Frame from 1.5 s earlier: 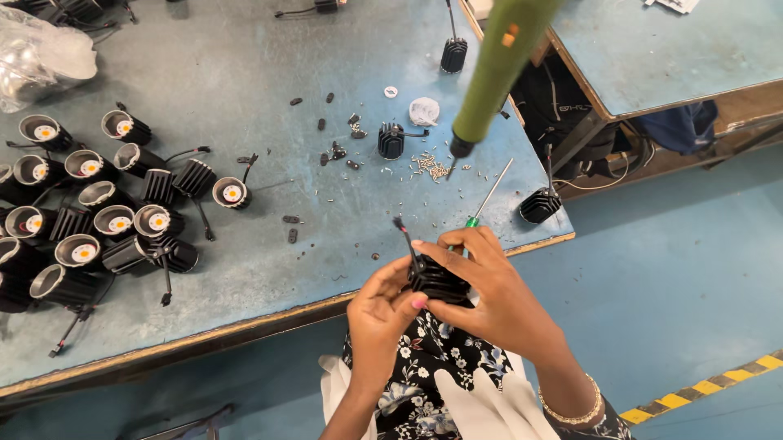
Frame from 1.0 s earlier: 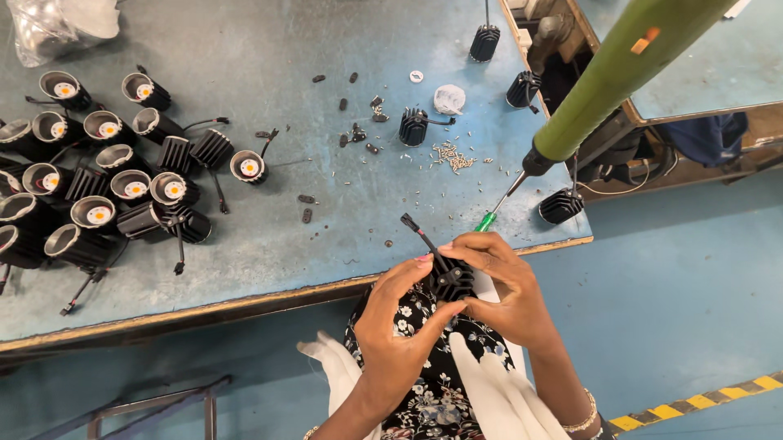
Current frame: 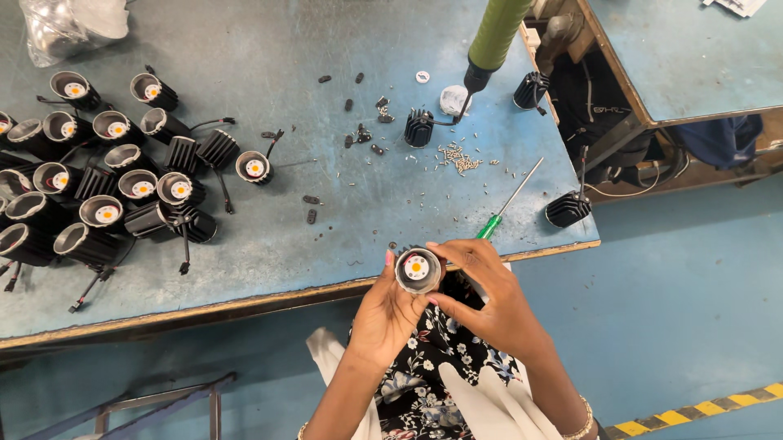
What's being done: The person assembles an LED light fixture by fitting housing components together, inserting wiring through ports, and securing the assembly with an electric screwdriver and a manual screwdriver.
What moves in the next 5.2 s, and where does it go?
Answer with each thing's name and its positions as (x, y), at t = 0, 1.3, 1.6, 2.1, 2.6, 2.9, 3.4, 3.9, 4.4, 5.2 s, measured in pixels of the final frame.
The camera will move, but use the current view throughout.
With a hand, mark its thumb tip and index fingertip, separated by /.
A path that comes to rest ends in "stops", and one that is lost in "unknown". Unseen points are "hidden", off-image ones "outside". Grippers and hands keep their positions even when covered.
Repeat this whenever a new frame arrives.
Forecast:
black finned LED light housing: (418, 271) (409, 269) (406, 271) (418, 243) (411, 241) (410, 243) (409, 244) (405, 244) (413, 245) (414, 247)
green electric screwdriver: (499, 27) (499, 27) (499, 27) (499, 27) (499, 27) (597, 70) (593, 95) (574, 114) (563, 119) (520, 135)
left hand: (384, 259)/(418, 255) (376, 260)/(405, 254) (374, 258)/(404, 254) (398, 260)/(401, 217) (425, 259)/(416, 223) (426, 261)/(418, 225) (420, 260)/(418, 227) (424, 260)/(413, 226) (429, 263)/(420, 225) (431, 263)/(422, 225)
right hand: (428, 302)/(432, 246) (413, 311)/(424, 246) (413, 313)/(421, 247) (414, 266)/(424, 222) (514, 191)/(521, 192) (576, 87)/(651, 31) (587, 123)/(565, 72) (560, 152)/(529, 107) (566, 165)/(508, 129) (526, 167)/(478, 135)

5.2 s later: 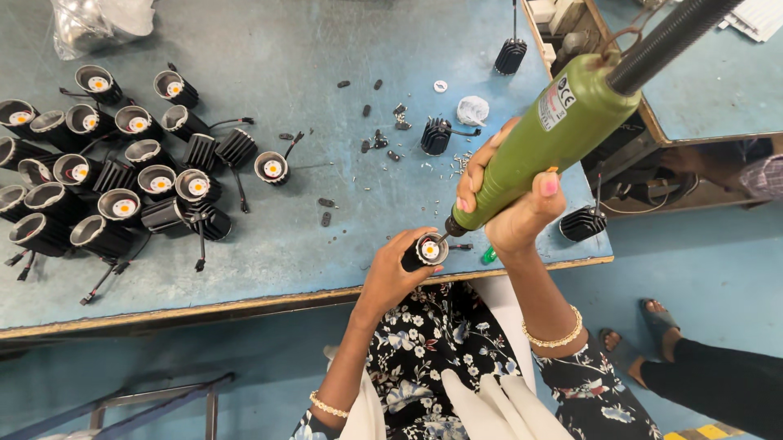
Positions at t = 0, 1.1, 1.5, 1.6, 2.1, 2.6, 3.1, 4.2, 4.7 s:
green electric screwdriver: (542, 143) (538, 150) (534, 158) (528, 162) (533, 157) (535, 158) (527, 160) (515, 171) (556, 130)
right hand: (554, 176)/(500, 142) (557, 188)/(499, 150) (549, 203)/(492, 160) (541, 207)/(487, 163) (546, 198)/(492, 158) (553, 203)/(492, 162) (545, 202)/(485, 168) (449, 185)/(471, 168) (481, 158)/(501, 140)

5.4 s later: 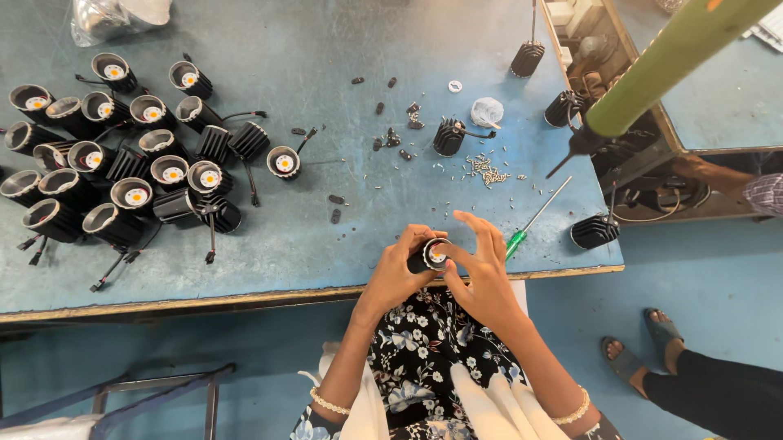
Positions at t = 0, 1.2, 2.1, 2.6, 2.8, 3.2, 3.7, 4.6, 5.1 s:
black finned LED light housing: (429, 255) (430, 250) (468, 380) (432, 308) (441, 284) (425, 225) stops
green electric screwdriver: (661, 64) (661, 64) (661, 64) (661, 64) (661, 64) (661, 64) (617, 71) (577, 105) (555, 118)
left hand: (446, 266)/(431, 237) (445, 272)/(431, 231) (498, 411)/(495, 365) (474, 329)/(449, 287) (466, 300)/(455, 257) (440, 235)/(428, 199) (450, 243)/(439, 203) stops
right hand: (450, 265)/(440, 250) (463, 266)/(454, 248) (495, 358)/(484, 358) (480, 291)/(456, 261) (456, 279)/(447, 246) (430, 239)/(432, 207) (595, 119)/(632, 66) (576, 138)/(513, 126) (542, 153)/(500, 133)

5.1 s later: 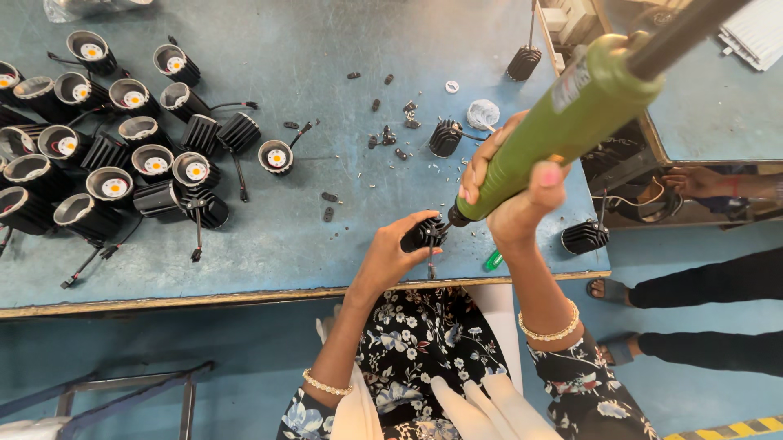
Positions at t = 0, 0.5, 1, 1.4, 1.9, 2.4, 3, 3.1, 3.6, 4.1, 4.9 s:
green electric screwdriver: (553, 132) (564, 121) (556, 118) (552, 123) (543, 124) (561, 104) (591, 103) (606, 98) (721, 68) stops
left hand: (439, 253)/(434, 213) (440, 253)/(434, 214) (442, 254)/(435, 214) (443, 255)/(436, 214) (441, 252)/(435, 213) (430, 251)/(434, 212) (423, 228)/(422, 221) (412, 220)/(413, 212) (431, 255)/(422, 193) (439, 252)/(421, 192) (434, 249)/(422, 205)
right hand: (552, 167)/(504, 144) (570, 151)/(512, 135) (566, 151)/(504, 136) (563, 154)/(502, 136) (542, 152)/(494, 132) (564, 132)/(505, 118) (585, 131)/(523, 110) (597, 126)/(532, 105) (493, 220)/(508, 195) (438, 240)/(440, 229) (429, 253)/(435, 232)

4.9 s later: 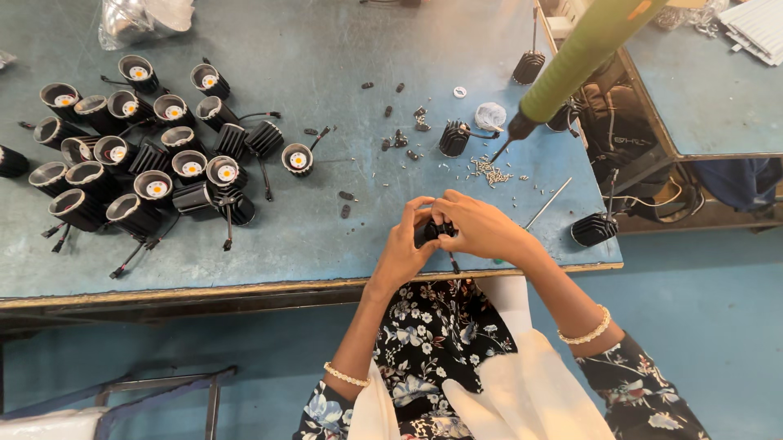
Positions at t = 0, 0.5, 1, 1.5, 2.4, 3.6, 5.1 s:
black finned LED light housing: (433, 230) (430, 228) (428, 227) (432, 230) (456, 292) (451, 288) (425, 247)
left hand: (444, 241)/(431, 199) (443, 240)/(429, 202) (444, 242)/(435, 209) (450, 246)/(441, 205) (446, 263)/(474, 280) (447, 265)/(463, 275) (429, 281)/(419, 208)
right hand: (438, 245)/(444, 225) (440, 243)/(445, 222) (455, 233)/(450, 221) (449, 243)/(446, 224) (452, 268)/(449, 274) (439, 248)/(440, 268) (440, 216)/(436, 238)

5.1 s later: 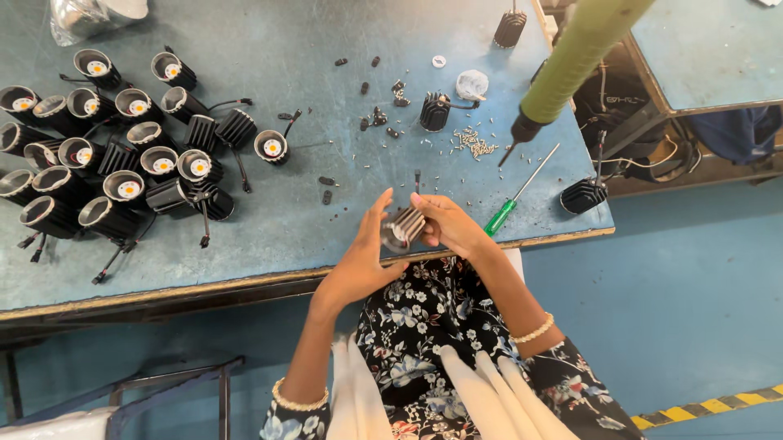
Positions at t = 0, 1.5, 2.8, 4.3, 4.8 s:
black finned LED light housing: (404, 229) (439, 219) (435, 222) (426, 223) (419, 226)
left hand: (408, 263)/(392, 189) (454, 224)/(444, 202) (444, 236)/(431, 202) (428, 238)/(427, 213) (431, 240)/(423, 204)
right hand: (418, 196)/(416, 219) (456, 233)/(445, 210) (440, 238)/(449, 197) (447, 222)/(452, 194) (520, 215)/(497, 193)

